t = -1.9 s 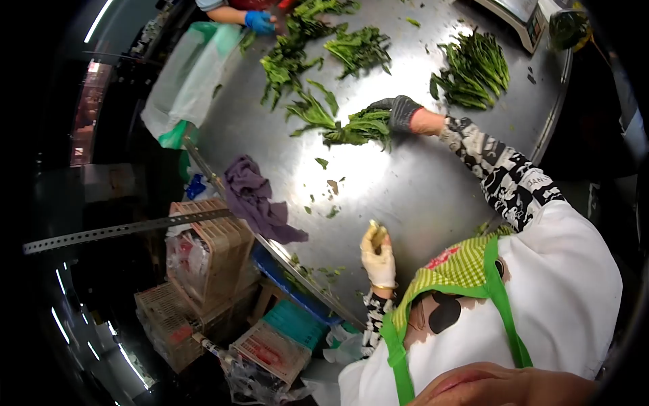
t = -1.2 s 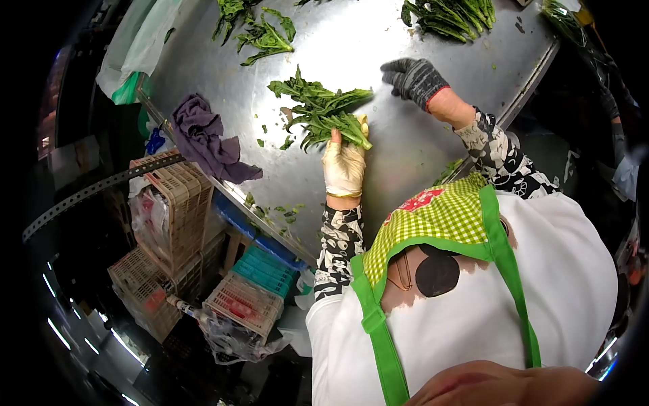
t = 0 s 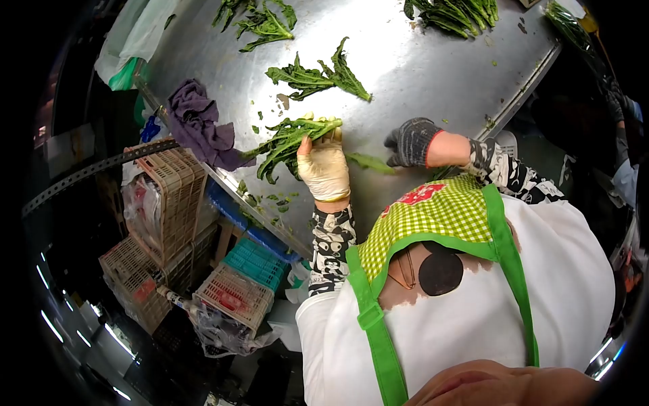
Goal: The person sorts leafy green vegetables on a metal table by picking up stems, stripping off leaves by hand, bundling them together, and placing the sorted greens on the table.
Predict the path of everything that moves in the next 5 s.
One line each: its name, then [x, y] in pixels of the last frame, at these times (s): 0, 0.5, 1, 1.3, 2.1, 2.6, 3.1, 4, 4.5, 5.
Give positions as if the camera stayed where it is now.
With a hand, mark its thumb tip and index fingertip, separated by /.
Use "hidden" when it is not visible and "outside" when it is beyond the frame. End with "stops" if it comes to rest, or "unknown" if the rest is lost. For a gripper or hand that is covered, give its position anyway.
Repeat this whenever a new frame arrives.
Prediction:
bunch of leafy greens: [294, 140] [308, 138] [317, 126] [318, 125] [306, 136] [299, 144] [306, 138] [295, 128] [288, 140] [302, 133]
leafy green stem: [299, 78] [299, 78] [299, 78] [299, 78] [299, 78] [299, 78] [299, 78] [307, 108] hidden hidden
loose green leaves: [370, 162] [377, 177] stops
left hand: [304, 139]/[307, 117] [319, 137]/[332, 120] [327, 130]/[335, 115] [343, 133]/[347, 122] [334, 125]/[335, 120] [318, 135]/[323, 129] [335, 134]/[334, 136] [312, 125]/[312, 118] [300, 131]/[302, 124] [315, 130]/[318, 121]
right hand: [391, 160]/[393, 144] [360, 137]/[360, 126] [369, 146]/[366, 146] [374, 142]/[367, 140] [356, 100]/[368, 92] [364, 125]/[356, 120] [351, 131]/[348, 129] [336, 131]/[343, 123] [355, 136]/[356, 134] [349, 119]/[353, 114]

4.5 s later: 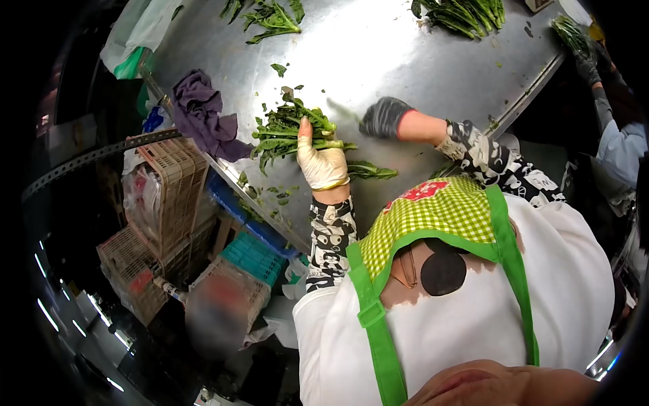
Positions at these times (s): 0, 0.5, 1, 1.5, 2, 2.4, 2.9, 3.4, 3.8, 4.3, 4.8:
bunch of leafy greens: [291, 130] [305, 123] [309, 133] [357, 99] outside outside hidden hidden hidden hidden hidden
bunch of leafy greens: [275, 19] [275, 19] [275, 19] [275, 19] [275, 19] [275, 19] [275, 17] [283, 53] [288, 109] [303, 113] [286, 123]
loose green leaves: [371, 171] [371, 171] [371, 171] [371, 171] [371, 171] [339, 151] [326, 140] [240, 191] [256, 196] stops
left hand: [304, 121]/[306, 114] [318, 121]/[322, 112] [350, 117]/[343, 116] [395, 127]/[384, 112] [419, 155]/[386, 111] [393, 197]/[376, 147] [356, 140]/[342, 121] [245, 189]/[226, 195] [290, 134]/[311, 116] [313, 115]/[317, 108] [306, 120]/[305, 105]
right hand: [359, 129]/[360, 128] [354, 111]/[358, 106] [359, 122]/[357, 112] [364, 115]/[371, 71] outside outside [294, 33]/[306, 17] [310, 61]/[315, 68] [333, 112]/[330, 123] [344, 117]/[343, 114] outside

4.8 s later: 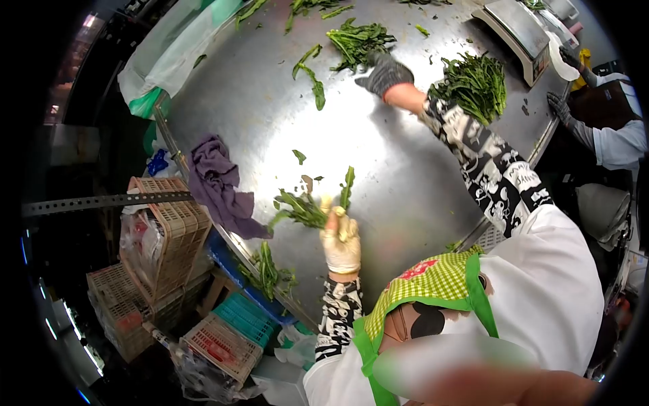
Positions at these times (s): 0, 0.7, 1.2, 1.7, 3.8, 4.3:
bunch of leafy greens: [304, 209] [331, 209] [283, 252] [358, 215] [364, 219] [391, 207]
bunch of leafy greens: [359, 44] [392, 120] [391, 119] [391, 139] [396, 141] [396, 141]
left hand: [329, 214]/[328, 199] [347, 210]/[367, 199] [289, 239]/[303, 232] [376, 209]/[382, 199] [377, 208]/[379, 204] [398, 207]/[398, 213]
right hand: [354, 80]/[367, 58] [426, 117]/[410, 95] [395, 168]/[396, 175] [415, 202]/[408, 196] [410, 216]/[409, 208] [411, 218]/[410, 210]

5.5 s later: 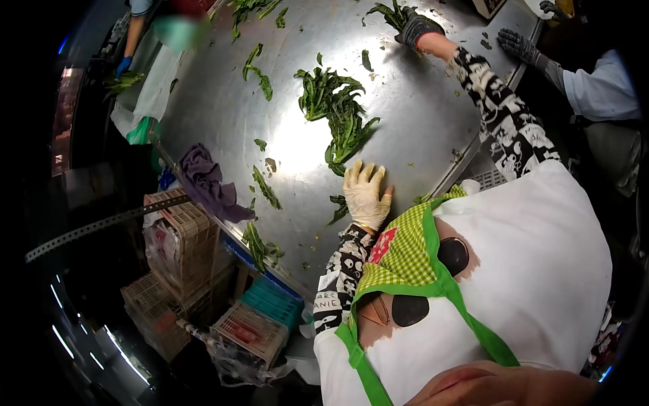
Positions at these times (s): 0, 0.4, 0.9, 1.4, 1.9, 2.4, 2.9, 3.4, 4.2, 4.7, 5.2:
bunch of leafy greens: [396, 17] [390, 34] [390, 34] hidden hidden hidden hidden hidden hidden hidden hidden
bunch of leafy greens: [337, 112] [337, 112] [324, 138] [288, 176] [276, 181] [303, 156] [300, 163] [282, 167] [325, 148] [315, 137] [306, 151]
long green leaf scraps: [339, 208] [283, 231] [282, 222] stops
left hand: [389, 187]/[382, 167] [298, 180]/[288, 177] [338, 159]/[339, 157] [308, 170]/[312, 166] [304, 172]/[306, 168] [312, 172]/[318, 165] [329, 164]/[327, 164] [318, 177]/[319, 169] [328, 167]/[336, 162] [339, 161]/[338, 151] [319, 152]/[325, 148]
right hand: [371, 91]/[374, 68] [364, 130]/[365, 135] [353, 188]/[352, 185] [342, 152]/[343, 164] [346, 164]/[347, 163] [342, 170]/[338, 164] [341, 172]/[331, 163] [335, 139]/[335, 115] [359, 148]/[349, 144] [350, 150]/[346, 142] [345, 131]/[349, 138]

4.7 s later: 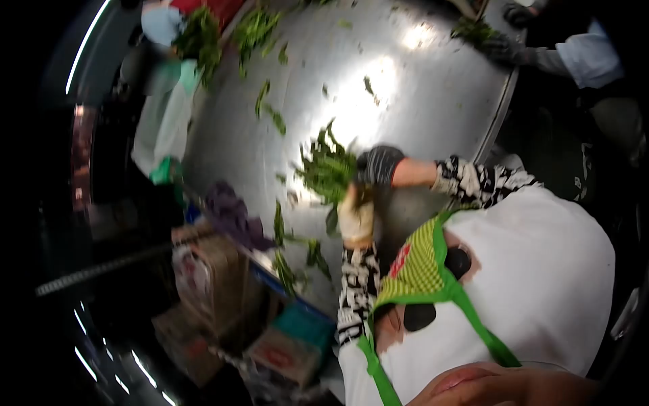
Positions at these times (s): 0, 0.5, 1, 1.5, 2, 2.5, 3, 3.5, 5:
bunch of leafy greens: [330, 170] [320, 185] [320, 182] [324, 173] [331, 179] [314, 194] [321, 182] [365, 70] [399, 46]
left hand: [353, 190]/[351, 180] [334, 184]/[339, 179] [335, 187]/[342, 184] [349, 188]/[352, 184] [346, 184]/[349, 176] [357, 179]/[350, 188] [352, 180]/[350, 186] [389, 188]/[354, 172] [329, 257]/[299, 258]
right hand: [362, 178]/[359, 171] [355, 162]/[360, 168] [353, 184]/[350, 172] [366, 169]/[366, 165] [363, 187]/[363, 181] [364, 189]/[360, 181] [356, 197]/[351, 148] [362, 185]/[352, 156] [413, 151]/[418, 116]

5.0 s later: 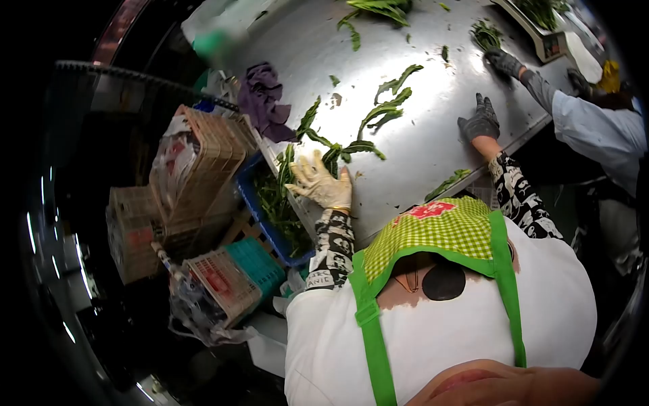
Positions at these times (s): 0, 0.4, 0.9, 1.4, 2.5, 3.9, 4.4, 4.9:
long green leaf scraps: [340, 147] [341, 138] [350, 137] [325, 158] hidden hidden hidden hidden
left hand: [346, 168]/[317, 154] [309, 160]/[290, 146] [333, 125]/[310, 116] [344, 167]/[330, 162] [356, 280]/[360, 99] unknown
right hand: [460, 118]/[476, 93] [379, 104]/[377, 88] [354, 118]/[355, 90] [344, 179]/[339, 166] [515, 128]/[522, 116] [509, 125]/[514, 118] stops

